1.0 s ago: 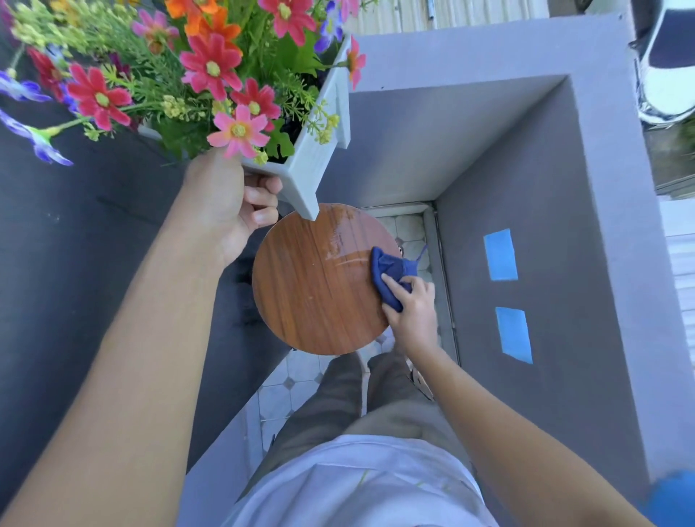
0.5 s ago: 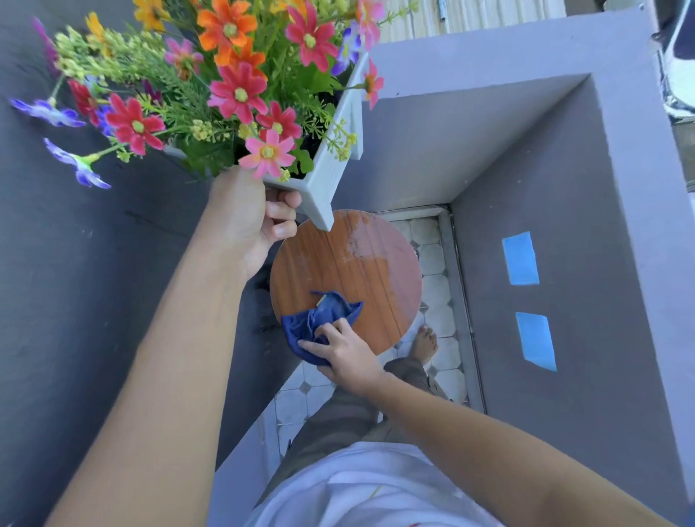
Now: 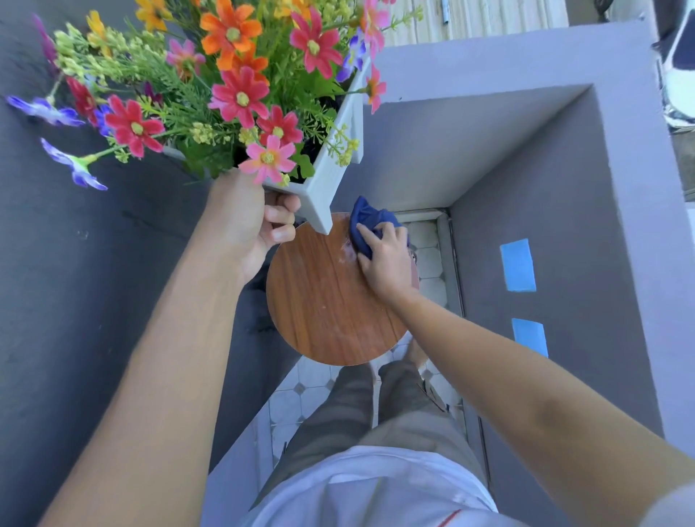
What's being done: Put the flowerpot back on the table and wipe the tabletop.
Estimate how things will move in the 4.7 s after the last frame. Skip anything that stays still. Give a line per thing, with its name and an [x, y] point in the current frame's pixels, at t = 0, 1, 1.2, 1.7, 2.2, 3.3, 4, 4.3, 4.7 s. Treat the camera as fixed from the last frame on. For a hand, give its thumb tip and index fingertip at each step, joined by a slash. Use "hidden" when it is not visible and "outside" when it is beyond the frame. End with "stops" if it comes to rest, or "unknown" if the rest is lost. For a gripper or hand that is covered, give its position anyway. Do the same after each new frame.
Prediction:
white flowerpot with colorful flowers: [255, 107] [253, 110] [259, 114] [256, 115] [286, 114] [306, 265] [329, 293] [323, 291] [345, 302]
dark blue cloth: [372, 225] [369, 215] [332, 237] [370, 235] [341, 307] [379, 329] [454, 310] [472, 337] [530, 406]
left hand: [255, 190]/[269, 182] [254, 195]/[267, 185] [255, 198]/[272, 188] [257, 206]/[271, 193] [285, 197]/[298, 193] [323, 318]/[326, 323] [348, 333]/[360, 335] [346, 328]/[354, 338] [433, 368]/[427, 360]
right hand: [357, 253]/[361, 229] [349, 240]/[353, 214] [296, 264]/[295, 245] [356, 272]/[356, 242] [335, 347]/[319, 321] [378, 362]/[360, 342] [449, 303]/[445, 292] [470, 328]/[465, 325] [537, 401]/[529, 386]

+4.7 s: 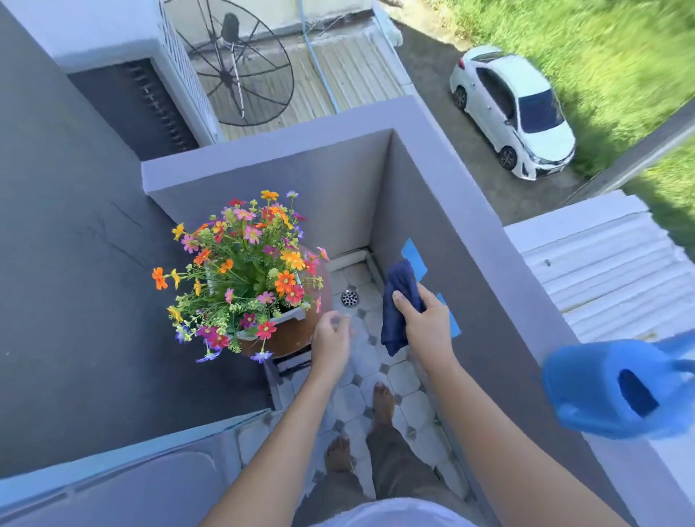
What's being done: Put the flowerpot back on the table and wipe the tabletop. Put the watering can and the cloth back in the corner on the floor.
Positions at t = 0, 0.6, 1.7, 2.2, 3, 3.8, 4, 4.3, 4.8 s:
dark blue cloth: [400, 304] outside outside [624, 332] [396, 314] [376, 288] [358, 281] [354, 282] [349, 280]
blue watering can: [614, 388] [614, 388] [595, 368] [447, 294] [358, 289] [359, 286] [364, 290] stops
left hand: [342, 313]/[341, 315] outside [641, 351]/[633, 344] [439, 268]/[451, 272] [350, 281]/[356, 285] [346, 278]/[346, 287] [345, 274]/[361, 280] [343, 276]/[340, 277] [346, 283]/[340, 281]
right hand: [400, 297]/[396, 292] outside outside [628, 321]/[613, 312] [395, 309]/[393, 308] [373, 285]/[374, 279] [361, 280]/[361, 272] [358, 279]/[359, 274] [360, 300]/[356, 286]

